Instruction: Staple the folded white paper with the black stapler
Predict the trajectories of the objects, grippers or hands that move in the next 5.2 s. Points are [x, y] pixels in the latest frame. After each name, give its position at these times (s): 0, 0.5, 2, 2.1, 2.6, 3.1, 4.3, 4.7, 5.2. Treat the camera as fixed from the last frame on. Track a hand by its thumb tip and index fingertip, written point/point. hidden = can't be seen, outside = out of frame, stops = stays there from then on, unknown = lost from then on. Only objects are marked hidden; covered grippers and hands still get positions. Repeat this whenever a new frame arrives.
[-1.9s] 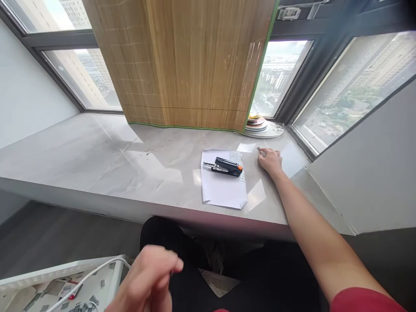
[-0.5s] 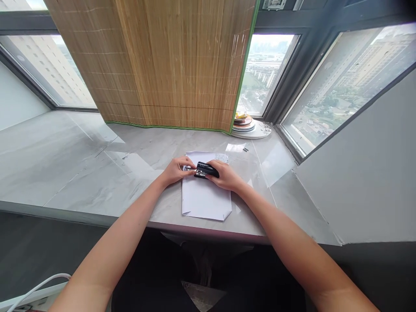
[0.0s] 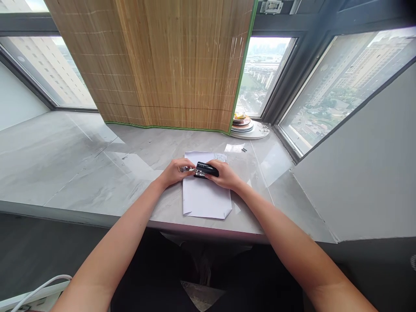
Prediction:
black stapler: [206, 170] [213, 173] [249, 179] [249, 179] [249, 179] [182, 166] [217, 174] stops
folded white paper: [207, 186] [207, 186] [207, 186] [207, 186] [207, 186] [182, 176] [218, 186] stops
left hand: [196, 173]/[197, 170] [197, 175]/[198, 167] [179, 150]/[172, 161] [178, 150]/[172, 162] [151, 147]/[153, 162] [124, 149]/[141, 162] [195, 172]/[199, 166] [194, 168]/[193, 166] [187, 158]/[191, 162]
right hand: [206, 175]/[204, 170] [210, 177]/[210, 171] [277, 159]/[270, 172] [270, 165]/[278, 177] [239, 156]/[240, 148] [177, 149]/[182, 141] [211, 153]/[214, 143] [223, 178]/[217, 170] [228, 171]/[221, 166]

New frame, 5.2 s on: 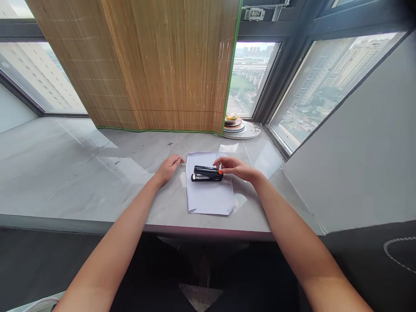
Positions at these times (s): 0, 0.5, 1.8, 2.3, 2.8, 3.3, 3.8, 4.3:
black stapler: [207, 173] [208, 173] [205, 173] [200, 166] [207, 160] [207, 174] stops
strip of staples: hidden hidden hidden hidden [180, 166] [183, 158] [191, 165] [228, 148]
left hand: [181, 160]/[185, 164] [181, 160]/[183, 165] [165, 147]/[177, 150] [178, 157]/[190, 164] [179, 159]/[189, 163] [183, 157]/[184, 156] [192, 168]/[190, 167] [172, 154]/[174, 154]
right hand: [220, 172]/[214, 167] [220, 173]/[213, 170] [204, 178]/[200, 168] [203, 174]/[195, 172] [209, 165]/[202, 160] [205, 180]/[201, 173] [201, 171]/[194, 167] [234, 152]/[229, 148]

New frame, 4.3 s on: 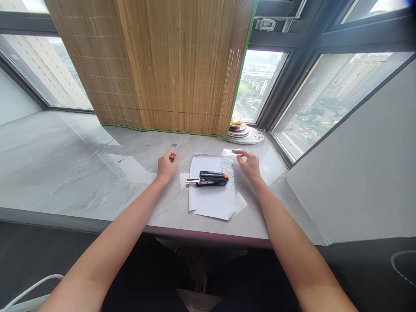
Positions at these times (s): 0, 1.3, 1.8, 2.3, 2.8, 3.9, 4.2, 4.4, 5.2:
black stapler: [212, 179] [209, 178] [219, 167] [221, 167] [219, 167] [224, 165] [223, 168] [219, 171] [240, 164]
folded white paper: [212, 189] [212, 189] [212, 189] [212, 189] [212, 189] [212, 189] [212, 189] [212, 189] [206, 176]
strip of staples: [174, 145] [175, 149] [195, 152] [203, 161] [202, 165] hidden hidden hidden hidden
strip of staples: [233, 152] [248, 153] stops
left hand: [177, 155]/[179, 155] [176, 152]/[179, 154] [195, 152]/[201, 152] [204, 163]/[208, 160] [209, 168]/[208, 168] [206, 167]/[207, 167] [208, 169]/[209, 161] stops
right hand: [239, 156]/[234, 152] [209, 183]/[202, 171] [219, 169]/[216, 162] [220, 169]/[217, 162] [219, 171]/[216, 163] [222, 169]/[222, 160] [220, 173]/[219, 164] [214, 175]/[214, 166] [237, 167]/[235, 159]

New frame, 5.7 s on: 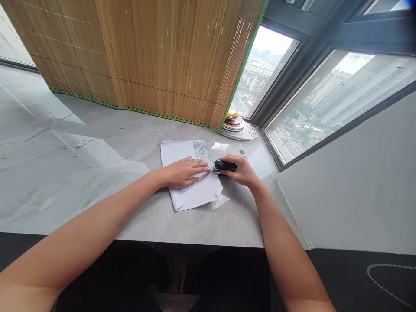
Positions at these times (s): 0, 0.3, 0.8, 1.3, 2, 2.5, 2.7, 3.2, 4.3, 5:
black stapler: [225, 166] [221, 168] [215, 168] [214, 168] [233, 161] [186, 160] [203, 166] [238, 186] [149, 172] [169, 175]
folded white paper: [190, 174] [190, 176] [190, 176] [190, 176] [190, 176] [188, 178] [202, 181] [235, 195] [148, 187] [166, 188]
left hand: [200, 180]/[212, 173] [198, 182]/[215, 179] [197, 182]/[215, 180] [198, 183]/[214, 181] [196, 181]/[211, 177] [169, 135]/[168, 146] [170, 136]/[168, 148] [172, 138]/[169, 149] [85, 114]/[93, 133] [106, 113]/[107, 132]
right hand: [219, 171]/[217, 163] [222, 155]/[214, 161] [216, 157]/[212, 167] [215, 159]/[214, 170] [230, 164]/[235, 163] [186, 164]/[190, 165] [204, 171]/[206, 172] [248, 164]/[249, 162] [142, 148]/[160, 136] [167, 151]/[184, 140]

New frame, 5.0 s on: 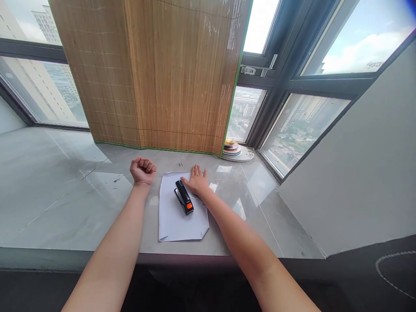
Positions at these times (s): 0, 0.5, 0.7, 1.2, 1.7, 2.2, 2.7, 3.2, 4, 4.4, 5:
black stapler: [184, 198] [209, 203] [209, 204] [208, 201] [208, 184] [211, 176] [206, 182] [205, 182] [201, 179] [210, 177] [203, 190]
folded white paper: [183, 209] [209, 214] [210, 214] [210, 214] [208, 211] [205, 205] stops
strip of staples: hidden hidden hidden hidden hidden hidden hidden hidden hidden [181, 173] [199, 174]
left hand: [141, 155]/[139, 168] [185, 173]/[186, 167] [180, 171]/[181, 168] [175, 170]/[177, 164] [186, 172]/[192, 172] [200, 192]/[202, 176] [199, 191]/[198, 172] [179, 161]/[190, 168] [185, 169]/[192, 173] [182, 168]/[186, 167] [199, 177]/[197, 168]
right hand: [181, 177]/[193, 167] [204, 179]/[212, 171] [206, 175]/[211, 170] [204, 204]/[211, 194] [209, 182]/[206, 178] [213, 176]/[209, 167] [216, 172]/[208, 171] [217, 173]/[211, 172] [206, 183]/[197, 183] [211, 179]/[211, 173] [205, 181]/[200, 176]

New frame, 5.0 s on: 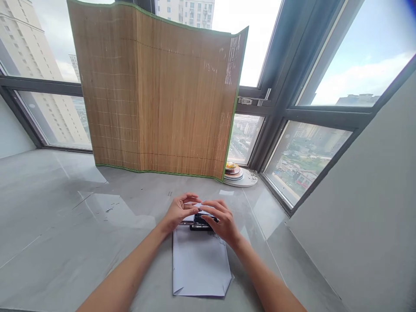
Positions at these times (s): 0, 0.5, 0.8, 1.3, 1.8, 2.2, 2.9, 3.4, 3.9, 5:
black stapler: [203, 223] [206, 223] [206, 223] [202, 221] [203, 218] [212, 206] [208, 209] [207, 210] [212, 209] [228, 203]
folded white paper: [200, 252] [200, 252] [200, 252] [200, 252] [200, 252] [200, 252] [200, 252] [200, 252] [200, 252] [202, 243]
strip of staples: [198, 208] [233, 198] [237, 199] [239, 199] [239, 199] [239, 199] [239, 199] [239, 199] [239, 199] hidden
strip of staples: [170, 193] [170, 195] [169, 196] [171, 196] [175, 192] [183, 197] [192, 206] [192, 209] hidden hidden
left hand: [198, 210]/[197, 198] [171, 194]/[175, 191] [170, 199]/[172, 195] [171, 198]/[173, 197] [176, 191]/[179, 195] [185, 195]/[186, 191] [194, 207]/[195, 209] [196, 210]/[198, 212] [195, 210]/[197, 211] [204, 223]/[206, 209]
right hand: [204, 215]/[199, 209] [233, 198]/[232, 200] [239, 203]/[237, 202] [199, 229]/[196, 215] [202, 223]/[200, 214] [211, 209]/[211, 202] [207, 213]/[206, 206] [208, 215]/[206, 207] [211, 213]/[210, 206] [223, 205]/[225, 197]

